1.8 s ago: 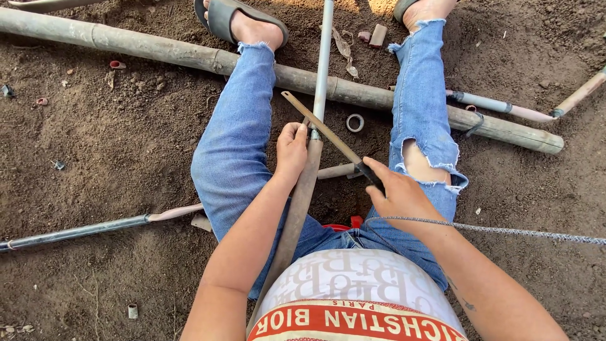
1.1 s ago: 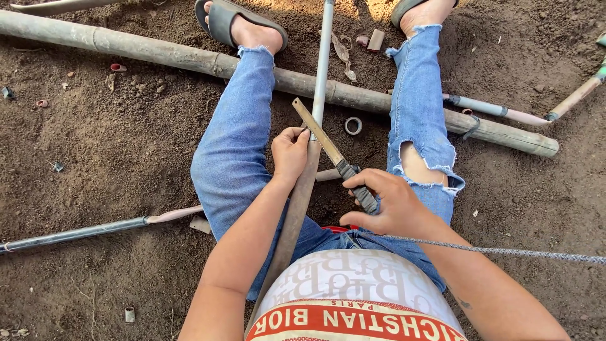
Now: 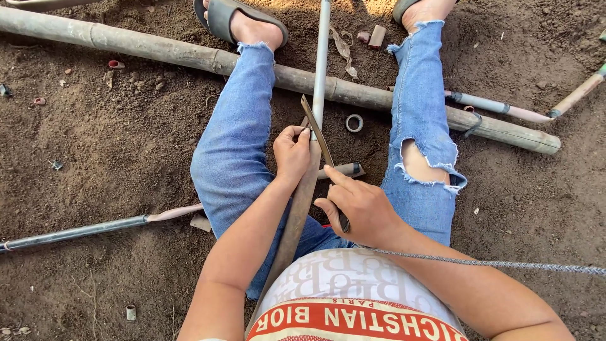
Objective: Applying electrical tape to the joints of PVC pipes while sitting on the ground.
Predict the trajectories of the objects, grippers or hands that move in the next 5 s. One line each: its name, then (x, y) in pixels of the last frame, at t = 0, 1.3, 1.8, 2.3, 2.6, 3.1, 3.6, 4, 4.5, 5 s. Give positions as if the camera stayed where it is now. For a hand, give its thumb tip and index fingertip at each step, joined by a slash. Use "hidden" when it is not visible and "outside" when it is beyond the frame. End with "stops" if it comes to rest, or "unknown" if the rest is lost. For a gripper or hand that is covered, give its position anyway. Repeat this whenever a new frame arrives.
hacksaw blade with black wrapped handle: (325, 153) (510, 132) (467, 166) stops
long jointed grey and beige PVC pipe: (315, 142) (314, 140) (311, 140) (311, 142) (317, 144) (318, 145) (311, 136) (299, 131) (300, 127) (298, 125)
scrap of old dark tape: (313, 135) (316, 134) (314, 134) (314, 137) (319, 137) (324, 141) (391, 113) (453, 142) (530, 177) (530, 177)
left hand: (306, 132)/(309, 132) (304, 139)/(302, 138) (303, 135)/(311, 138) (306, 140)/(316, 147) (310, 145)/(321, 152) (317, 142)/(325, 142) (313, 137)/(318, 136) (300, 135)/(306, 134) (301, 131)/(311, 134) (297, 128)/(303, 135)
right hand: (322, 198)/(337, 205) (480, 175)/(482, 164) (401, 154)/(407, 134) (317, 122)/(300, 130) (321, 136)/(317, 138) (329, 137)/(331, 144) (405, 105)/(401, 102) (485, 134)/(497, 119) (433, 154)/(434, 149) (432, 148)/(437, 150)

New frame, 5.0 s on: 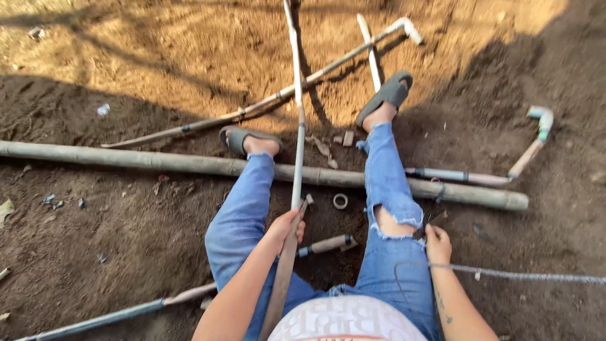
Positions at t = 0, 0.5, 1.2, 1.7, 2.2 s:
long jointed grey and beige PVC pipe: (295, 208) (278, 208) (282, 227) (235, 242) (285, 161)
left hand: (295, 210)/(301, 216) (279, 210)/(284, 219) (282, 235)/(285, 242) (239, 255)/(239, 263) (254, 195)/(244, 188)
right hand: (426, 224)/(433, 227) (424, 212)/(432, 214) (422, 197)/(441, 202) (405, 88)/(359, 64) (388, 89)/(387, 93)

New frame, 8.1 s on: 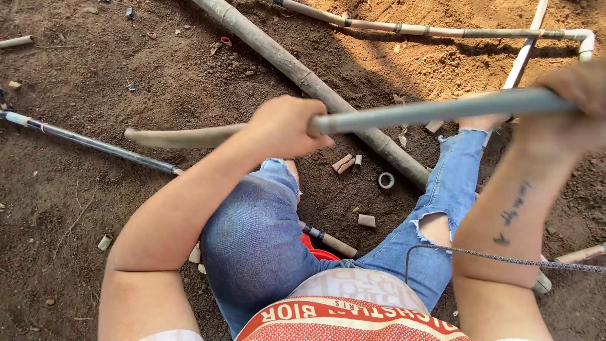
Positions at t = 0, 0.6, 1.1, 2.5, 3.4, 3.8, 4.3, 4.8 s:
long jointed grey and beige PVC pipe: (320, 125) (290, 121) (264, 94) (278, 122) (270, 125) (268, 125) (273, 127) (293, 124)
roll of black electrical tape: (386, 180) (386, 180) (386, 180) (386, 180) (381, 167) (379, 166) (363, 149) (397, 152)
left hand: (328, 143)/(315, 131) (295, 136)/(279, 130) (258, 112)/(251, 103) (278, 139)/(272, 128) (269, 145)/(262, 141) (269, 145)/(260, 143) (275, 145)/(267, 142) (294, 143)/(289, 132)
right hand: outside (465, 162)/(467, 155) (448, 219)/(468, 204) (434, 240)/(429, 236) (372, 178)/(378, 175) (372, 176)/(375, 173) (364, 160)/(366, 157) (398, 168)/(395, 161)

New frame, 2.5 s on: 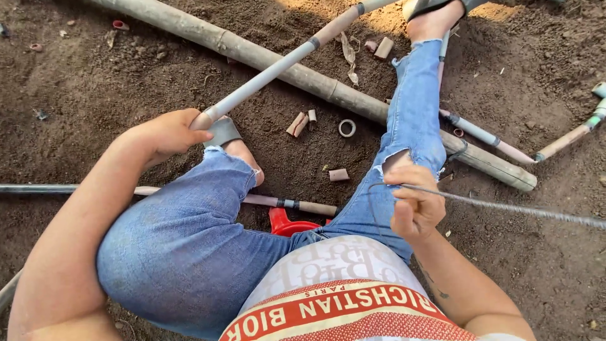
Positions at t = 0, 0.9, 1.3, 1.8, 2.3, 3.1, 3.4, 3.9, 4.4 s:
long jointed grey and beige PVC pipe: (205, 118) (199, 123) (197, 125) (204, 125) (221, 117) stops
roll of black electrical tape: (347, 128) (346, 124) (343, 124) (316, 115) (338, 117) (331, 112) (331, 114) (345, 108) (349, 130)
left hand: (211, 138)/(204, 126) (206, 147)/(199, 143) (205, 147)/(195, 148) (212, 144)/(205, 143) (229, 138)/(223, 125) (231, 140)/(220, 133) (230, 140)/(221, 133) (232, 139)/(222, 131) (231, 139)/(223, 125)
right hand: (395, 203)/(392, 197) (340, 137)/(346, 132) (339, 135)/(342, 131) (321, 126)/(323, 121) (346, 132)/(341, 125) (429, 110)/(330, 95) (373, 124)/(326, 97) (353, 133)/(344, 100) (371, 124)/(355, 132)

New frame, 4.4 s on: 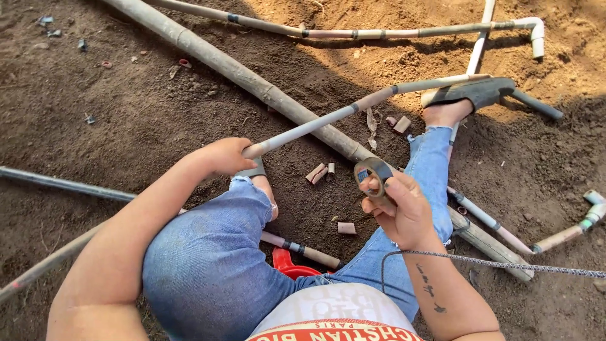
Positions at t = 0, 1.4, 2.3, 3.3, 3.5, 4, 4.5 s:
long jointed grey and beige PVC pipe: (252, 152) (325, 195) (313, 209) (315, 213) (313, 210) (311, 215) (310, 215)
roll of black electrical tape: (374, 178) (351, 197) (337, 185) (331, 203) (326, 203) stops
left hand: (256, 169)/(251, 155) (304, 205)/(314, 182) (312, 218)/(301, 200) (319, 190)/(296, 193) (314, 192)/(298, 191) (311, 193)/(312, 194) (303, 196)/(313, 200)
right hand: (390, 177)/(375, 182) (349, 220)/(334, 204) (331, 206)/(324, 195) (320, 218)/(320, 210) (317, 218)/(317, 210) (317, 218)/(318, 208) (320, 220)/(320, 214)

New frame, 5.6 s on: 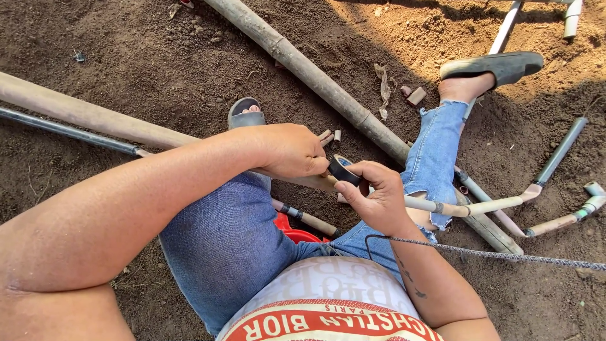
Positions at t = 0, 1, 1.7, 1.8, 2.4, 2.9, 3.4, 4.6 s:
left hand: (324, 163)/(311, 176) (336, 160)/(331, 166) (329, 158)/(324, 168) (329, 158)/(322, 169) (321, 155)/(319, 167) (328, 155)/(314, 164) (339, 152)/(318, 164) (321, 167)/(314, 178)
right hand: (336, 183)/(337, 176) (353, 180)/(350, 176) (346, 182)/(346, 179) (345, 181)/(345, 178) (337, 185)/(339, 183) (338, 176)/(341, 173) (332, 182)/(337, 180) (340, 188)/(341, 186)

